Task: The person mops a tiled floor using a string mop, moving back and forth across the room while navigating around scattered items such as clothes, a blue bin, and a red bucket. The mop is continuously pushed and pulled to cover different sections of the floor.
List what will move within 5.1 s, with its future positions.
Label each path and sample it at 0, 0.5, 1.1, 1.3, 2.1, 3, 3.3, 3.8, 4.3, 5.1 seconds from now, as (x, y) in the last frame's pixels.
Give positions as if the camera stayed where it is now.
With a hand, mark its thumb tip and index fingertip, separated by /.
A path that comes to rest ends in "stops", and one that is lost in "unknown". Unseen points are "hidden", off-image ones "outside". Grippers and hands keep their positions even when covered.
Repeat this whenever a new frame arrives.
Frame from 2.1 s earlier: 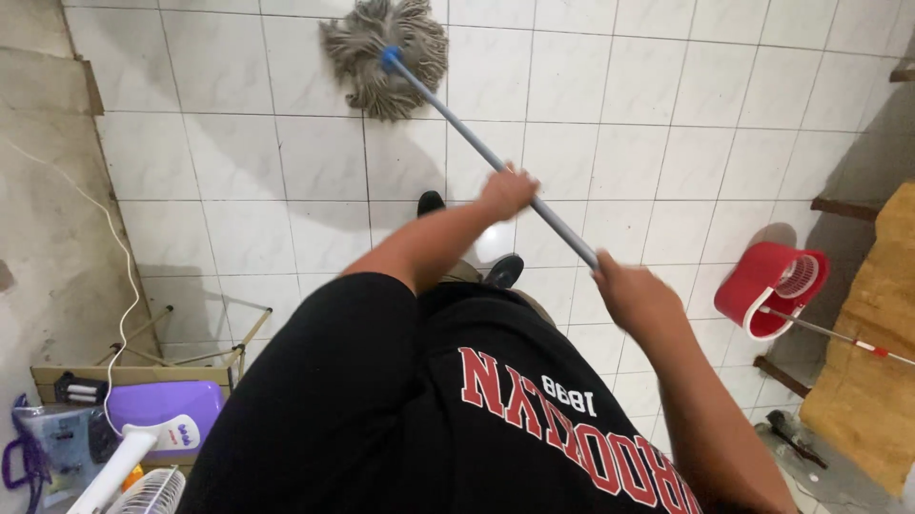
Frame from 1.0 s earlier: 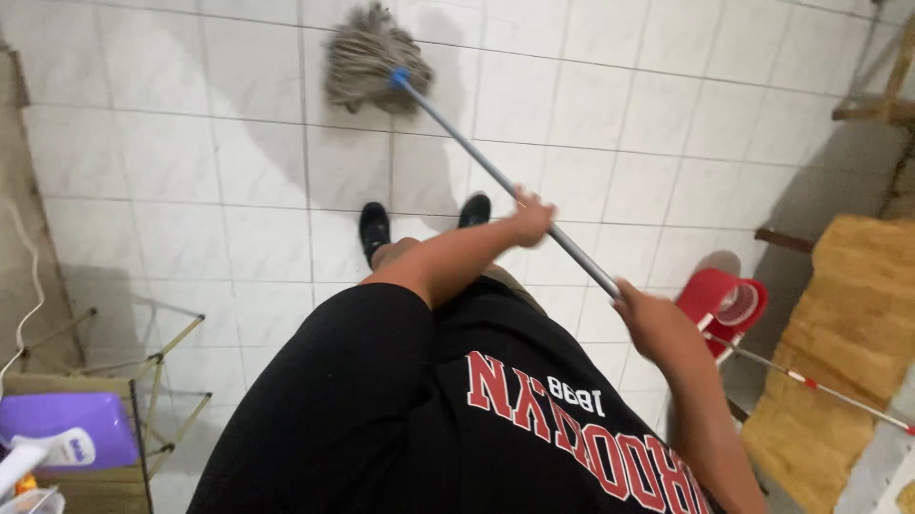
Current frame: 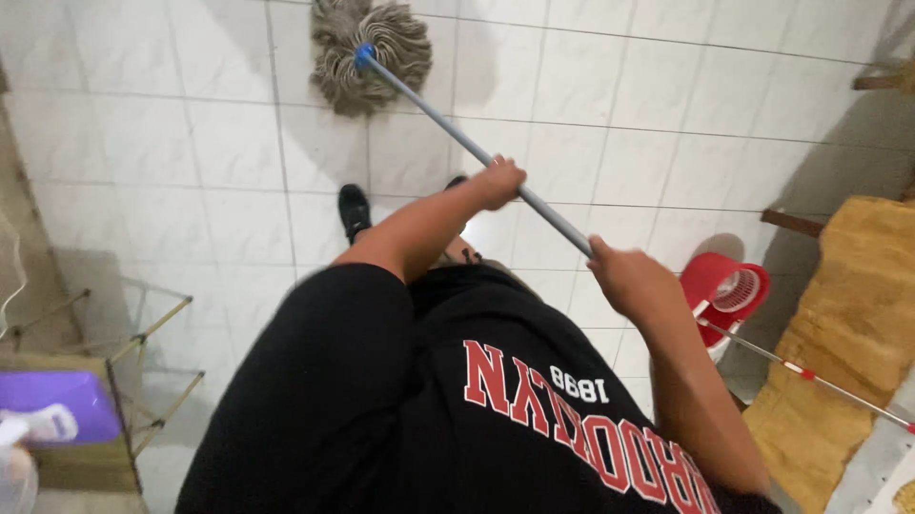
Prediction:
string mop with grey handle: (449, 128) (577, 157) (407, 148) (500, 147) (363, 165) (332, 211) (253, 256) (294, 255) (278, 280) (523, 310)
left hand: (521, 203)/(517, 192) (614, 229)/(611, 224) (487, 203)/(480, 195) (562, 210)/(556, 200) (438, 170)/(431, 167) (433, 206)/(426, 196) (351, 227)/(342, 221) (383, 237)/(382, 229) (370, 254)/(366, 250) (575, 315)/(573, 300)
right hand: (595, 270)/(593, 252) (676, 313)/(689, 292) (573, 255)/(567, 236) (654, 279)/(654, 259) (494, 202)/(518, 196) (460, 300)/(445, 291) (345, 263)/(336, 269) (424, 300)/(433, 326) (392, 328)/(416, 344) (688, 448)/(679, 469)

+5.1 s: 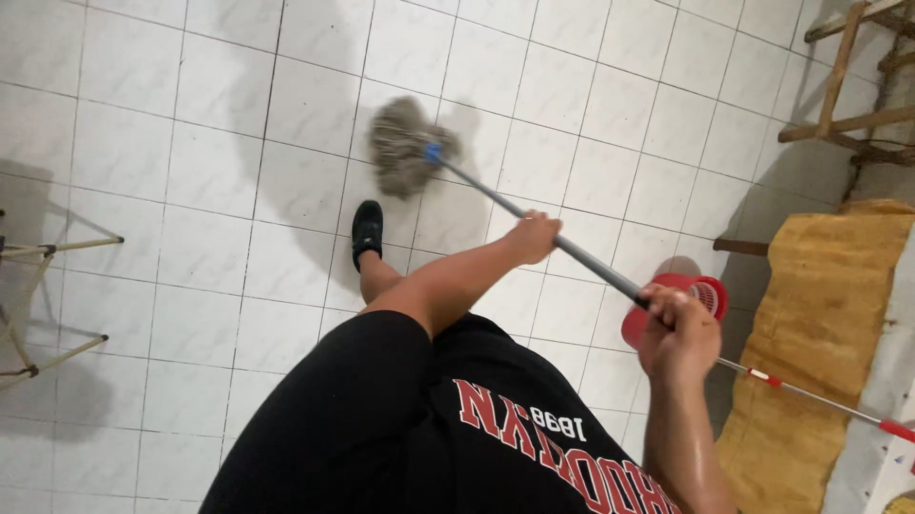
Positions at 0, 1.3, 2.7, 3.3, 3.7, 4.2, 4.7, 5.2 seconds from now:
string mop with grey handle: (503, 203) (484, 227) (272, 275) (416, 315) (488, 335) (388, 322) (508, 318) (386, 303)
left hand: (552, 245)/(550, 231) (532, 265)/(528, 252) (356, 283)/(354, 279) (475, 333)/(473, 325) (527, 354)/(527, 340) (445, 330)/(440, 320) (528, 348)/(529, 340) (415, 329)/(410, 319)
right hand: (678, 295)/(670, 325) (633, 326)/(625, 361) (394, 309)/(403, 343) (565, 435)/(562, 449) (565, 494)/outside (531, 421)/(535, 446) (548, 485)/(542, 509) (501, 418)/(478, 425)

